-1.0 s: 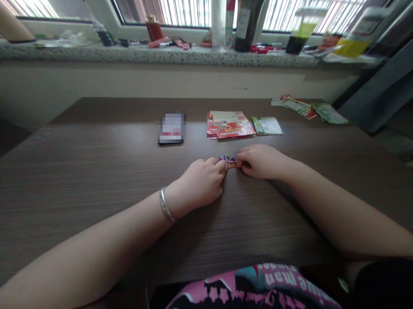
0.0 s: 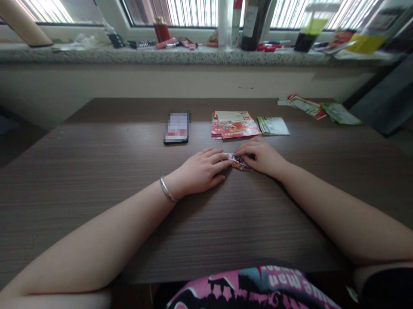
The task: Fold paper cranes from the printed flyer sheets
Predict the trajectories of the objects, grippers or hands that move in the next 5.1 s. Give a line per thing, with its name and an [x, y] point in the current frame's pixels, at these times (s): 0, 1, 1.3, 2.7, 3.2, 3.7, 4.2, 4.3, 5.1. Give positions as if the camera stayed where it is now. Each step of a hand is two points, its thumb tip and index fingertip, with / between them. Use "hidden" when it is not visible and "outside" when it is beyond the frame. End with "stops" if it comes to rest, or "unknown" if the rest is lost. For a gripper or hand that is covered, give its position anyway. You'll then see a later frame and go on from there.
partly folded printed paper crane: [237, 162] [229, 160] [229, 165] [227, 162] [228, 162] stops
left hand: [224, 177]/[234, 163] [230, 174]/[229, 165] [228, 177]/[229, 165] [224, 167]/[220, 168] [222, 167]/[220, 168] [222, 169]/[227, 166] [224, 171]/[228, 165] [224, 172]/[229, 165] [222, 170]/[231, 164]
right hand: [242, 156]/[234, 157] [235, 168]/[230, 166] [236, 168]/[229, 167] [233, 166]/[232, 167] [232, 163]/[236, 165] [233, 161]/[238, 164] stops

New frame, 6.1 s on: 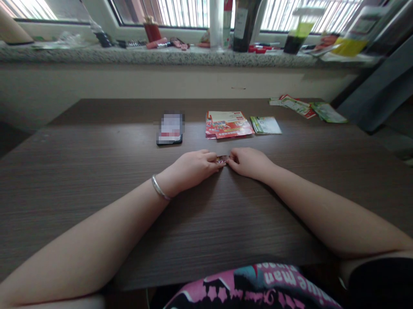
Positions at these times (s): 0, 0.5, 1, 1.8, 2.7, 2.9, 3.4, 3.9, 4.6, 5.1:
left hand: [218, 170]/[224, 165] [217, 170]/[224, 165] [216, 168]/[221, 166] [208, 170]/[215, 170] [210, 168]/[212, 170] [211, 168]/[211, 169] [217, 167]/[220, 162] [217, 166]/[217, 164] [216, 165]/[214, 166] [216, 163]/[217, 163]
right hand: [228, 160]/[234, 164] [231, 164]/[228, 165] [233, 165]/[230, 166] [237, 166]/[235, 167] [238, 165]/[233, 166] [233, 165]/[234, 162] [226, 166]/[226, 163] [228, 165]/[227, 163] [227, 163]/[227, 164] [226, 160]/[227, 160]

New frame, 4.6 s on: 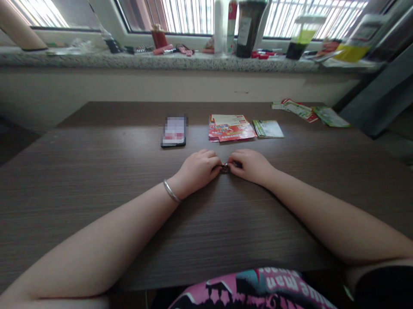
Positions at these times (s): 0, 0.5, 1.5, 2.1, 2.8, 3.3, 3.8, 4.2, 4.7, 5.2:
left hand: [219, 168]/[218, 169] [219, 166]/[220, 165] [220, 166]/[221, 163] [221, 168]/[218, 168] [221, 169]/[217, 169] [214, 166]/[215, 167] [220, 167]/[215, 169] [219, 165]/[221, 161] [221, 169]/[224, 167] [221, 172]/[224, 172]

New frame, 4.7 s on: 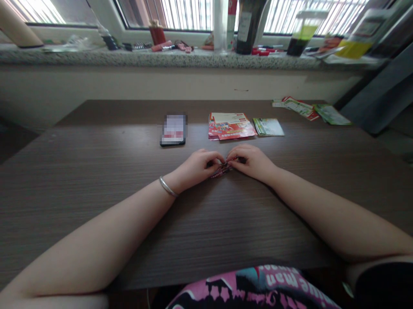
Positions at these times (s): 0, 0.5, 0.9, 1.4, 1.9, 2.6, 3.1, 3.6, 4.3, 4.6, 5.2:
right hand: [230, 163]/[229, 164] [231, 166]/[230, 167] [231, 171]/[231, 172] [232, 165]/[233, 165] [233, 166]/[228, 167] [234, 166]/[228, 163] [234, 168]/[227, 164] [231, 170]/[228, 168] stops

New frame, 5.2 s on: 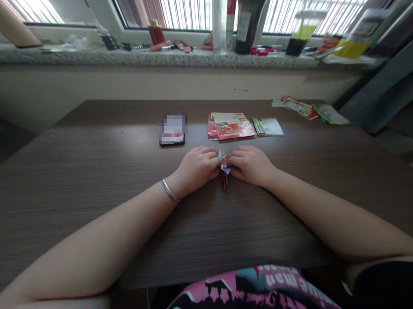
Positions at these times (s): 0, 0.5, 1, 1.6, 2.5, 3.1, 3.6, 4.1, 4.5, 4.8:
left hand: [220, 168]/[219, 166] [219, 168]/[219, 167] [220, 168]/[218, 167] [221, 165]/[216, 166] [223, 172]/[226, 168] [219, 170]/[228, 166] stops
right hand: [229, 169]/[229, 167] [231, 169]/[229, 167] [229, 170]/[231, 169] [226, 163]/[231, 167] [229, 162]/[236, 165] [230, 159]/[234, 162] [230, 160]/[232, 163] [228, 158]/[236, 162] [232, 163]/[230, 165] [232, 167]/[228, 169]

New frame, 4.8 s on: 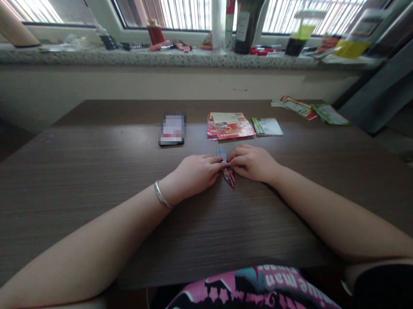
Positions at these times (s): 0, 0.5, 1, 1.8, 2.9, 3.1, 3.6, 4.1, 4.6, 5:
left hand: [220, 173]/[229, 165] [218, 176]/[227, 167] [220, 168]/[220, 169] [221, 166]/[220, 162] [219, 165]/[223, 160] [218, 164]/[222, 163] [219, 164]/[223, 161] [219, 167]/[219, 165] [220, 166]/[219, 168] [220, 169]/[226, 164]

